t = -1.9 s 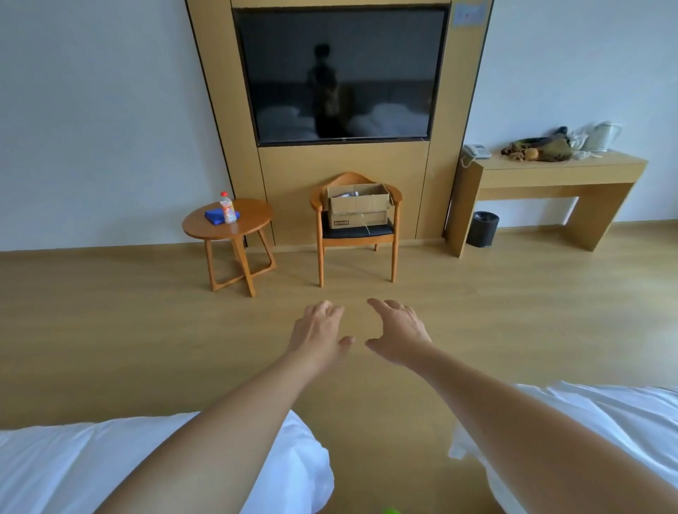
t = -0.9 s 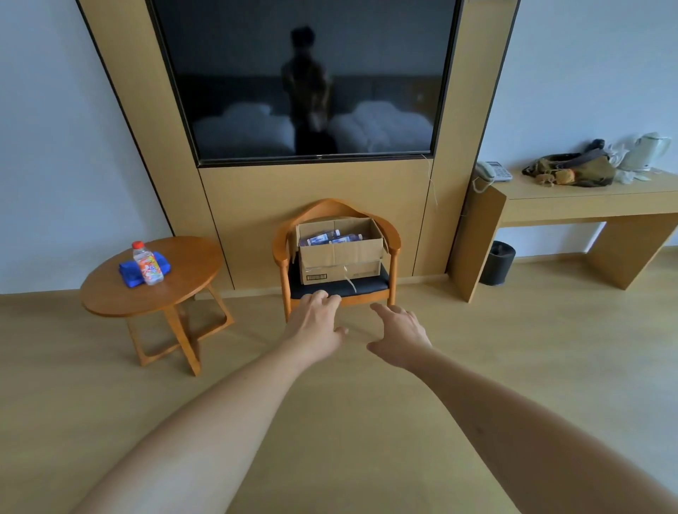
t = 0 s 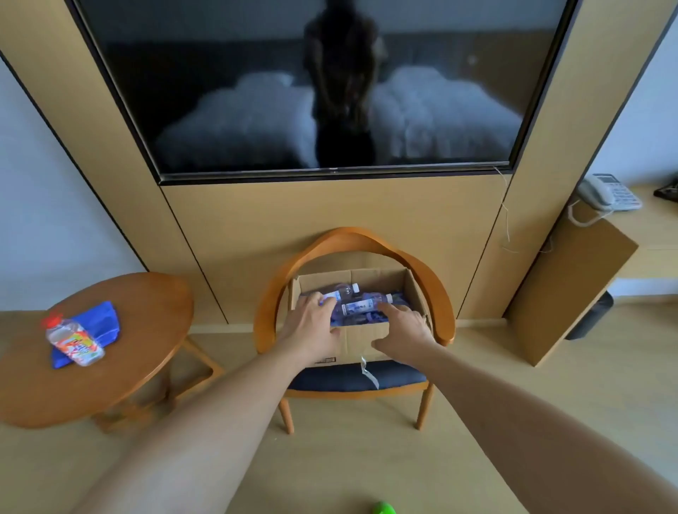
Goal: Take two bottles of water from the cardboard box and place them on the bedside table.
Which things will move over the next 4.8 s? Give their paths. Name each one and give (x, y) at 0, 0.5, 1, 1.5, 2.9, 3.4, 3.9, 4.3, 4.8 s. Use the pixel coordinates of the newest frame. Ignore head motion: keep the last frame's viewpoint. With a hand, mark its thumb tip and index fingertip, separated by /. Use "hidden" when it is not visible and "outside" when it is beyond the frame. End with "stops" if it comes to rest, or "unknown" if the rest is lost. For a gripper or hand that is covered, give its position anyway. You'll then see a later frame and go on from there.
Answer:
clear water bottle with white cap: (337, 294) (337, 294) (337, 294) (330, 296) (355, 252) (468, 211) outside hidden hidden
clear water bottle with white cap: (369, 304) (369, 304) (369, 304) (363, 302) (382, 273) (508, 231) outside hidden hidden
left hand: (342, 326)/(334, 302) (336, 286)/(330, 273) (332, 295)/(328, 285) (321, 309)/(329, 287) (357, 269)/(345, 254) (482, 220)/(468, 198) outside unknown
right hand: (371, 342)/(378, 304) (363, 303)/(365, 281) (352, 308)/(352, 293) (361, 320)/(357, 303) (378, 285)/(390, 271) (491, 229)/(519, 228) outside unknown

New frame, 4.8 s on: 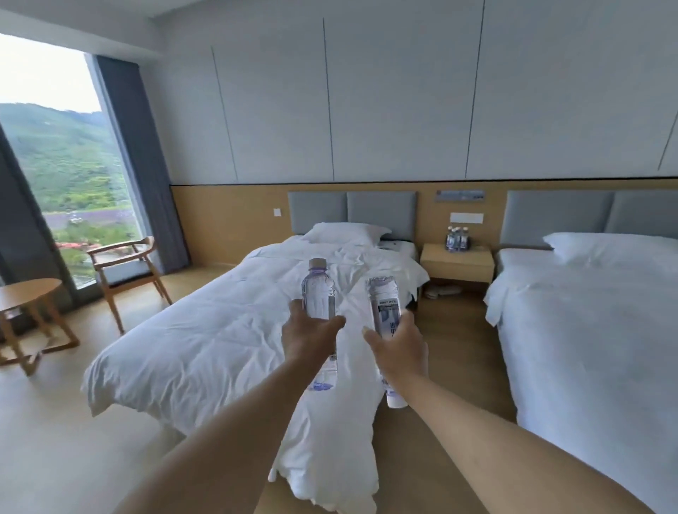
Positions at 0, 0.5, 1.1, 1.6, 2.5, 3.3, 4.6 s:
clear water bottle with white cap: (320, 324) (379, 260) (422, 236) (443, 215) (446, 197) (458, 199) (449, 234)
clear water bottle with white cap: (389, 338) (421, 274) (452, 249) (470, 228) (463, 206) (474, 211) (460, 231)
left hand: (341, 316)/(313, 309) (396, 262)/(381, 257) (435, 241)/(424, 233) (451, 222)/(442, 216) (452, 205)/(445, 200) (465, 200)/(457, 205) (450, 240)/(449, 236)
right hand: (366, 326)/(387, 322) (409, 267)/(428, 266) (444, 246)/(458, 247) (462, 227)/(473, 229) (456, 207)/(465, 208) (467, 215)/(474, 216) (461, 238)/(462, 237)

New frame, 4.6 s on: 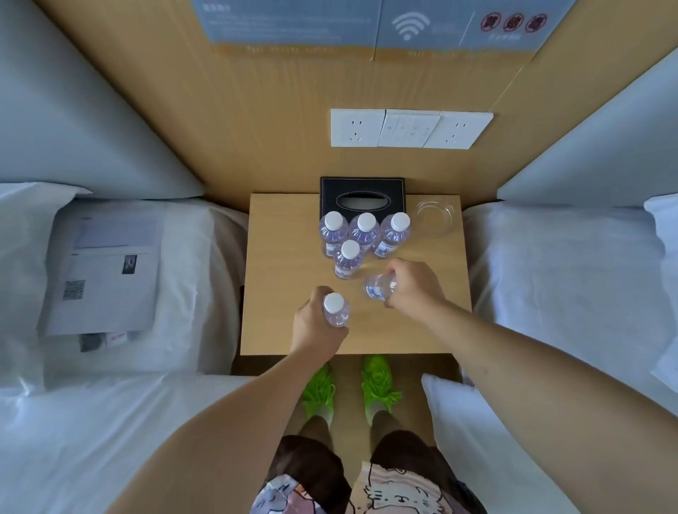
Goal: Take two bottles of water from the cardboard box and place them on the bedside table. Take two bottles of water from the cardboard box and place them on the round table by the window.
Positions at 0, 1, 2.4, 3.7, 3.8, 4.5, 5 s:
clear water bottle with white cap: (335, 312) (356, 297) (381, 309) hidden hidden hidden hidden
clear water bottle with white cap: (385, 285) (378, 262) (403, 281) hidden hidden hidden hidden
left hand: (342, 330)/(336, 301) (351, 315)/(354, 284) (381, 168)/(393, 95) unknown
right hand: (387, 305)/(389, 276) (400, 266)/(382, 252) (459, 198)/(469, 125) unknown

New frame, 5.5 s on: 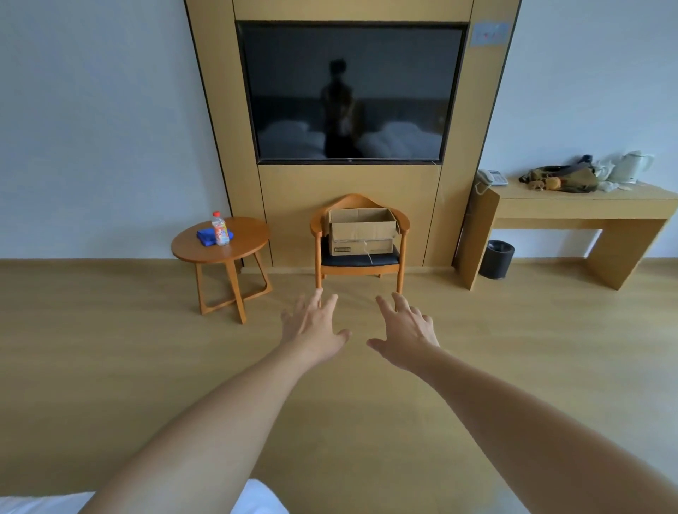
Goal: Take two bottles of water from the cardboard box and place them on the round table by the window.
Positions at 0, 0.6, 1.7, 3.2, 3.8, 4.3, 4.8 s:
blue-capped water bottle with colorful label: hidden hidden hidden (337, 227) (337, 235) (338, 229) (353, 206)
blue-capped water bottle with blue label: hidden hidden (363, 229) (363, 229) (363, 229) (363, 227) (370, 209)
left hand: (352, 328)/(334, 290) (372, 247)/(363, 227) (364, 203)/(357, 195) (350, 227)/(341, 227) (347, 237)/(338, 234) (349, 231)/(341, 230) (359, 206)/(358, 209)
right hand: (367, 342)/(379, 294) (376, 261)/(385, 235) (371, 206)/(375, 197) (358, 225)/(358, 223) (361, 232)/(357, 228) (364, 228)/(359, 225) (367, 209)/(372, 204)

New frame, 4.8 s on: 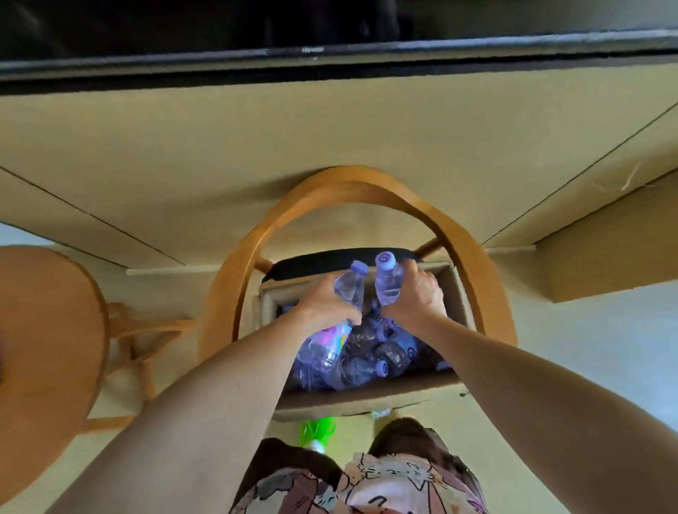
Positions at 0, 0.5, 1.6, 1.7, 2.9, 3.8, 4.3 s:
blue-capped water bottle with colorful label: (334, 317) (504, 296) hidden hidden hidden hidden hidden
blue-capped water bottle with blue label: (393, 291) (600, 332) hidden hidden hidden hidden hidden
left hand: (359, 324)/(351, 290) (557, 292)/(544, 256) unknown
right hand: (385, 307)/(400, 276) (598, 331)/(648, 307) unknown

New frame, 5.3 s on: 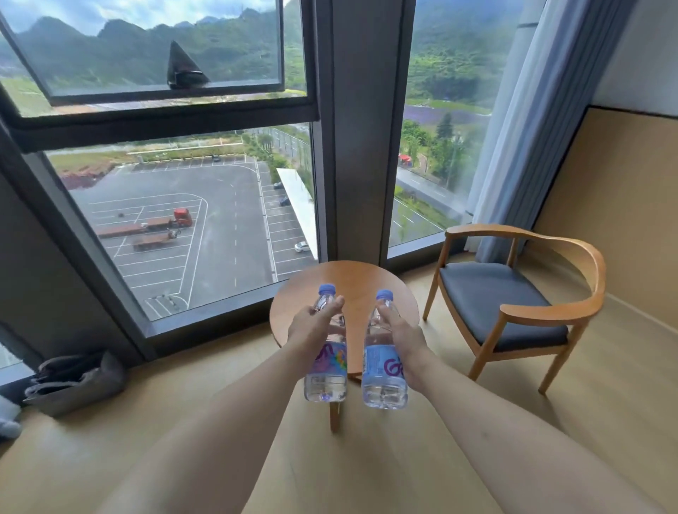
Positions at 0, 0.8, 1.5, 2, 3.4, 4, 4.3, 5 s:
blue-capped water bottle with colorful label: (326, 346) (323, 254) (308, 263) (303, 270) hidden hidden hidden hidden
blue-capped water bottle with blue label: (385, 351) (351, 255) (327, 261) (320, 269) hidden hidden hidden hidden
left hand: (344, 297)/(331, 314) (332, 237)/(323, 237) (315, 260)/(307, 258) (311, 270)/(303, 265) (133, 310)/(74, 312) unknown
right hand: (376, 303)/(372, 323) (341, 237)/(345, 244) (318, 260)/(326, 256) (312, 269)/(320, 264) (172, 304)/(133, 280) unknown

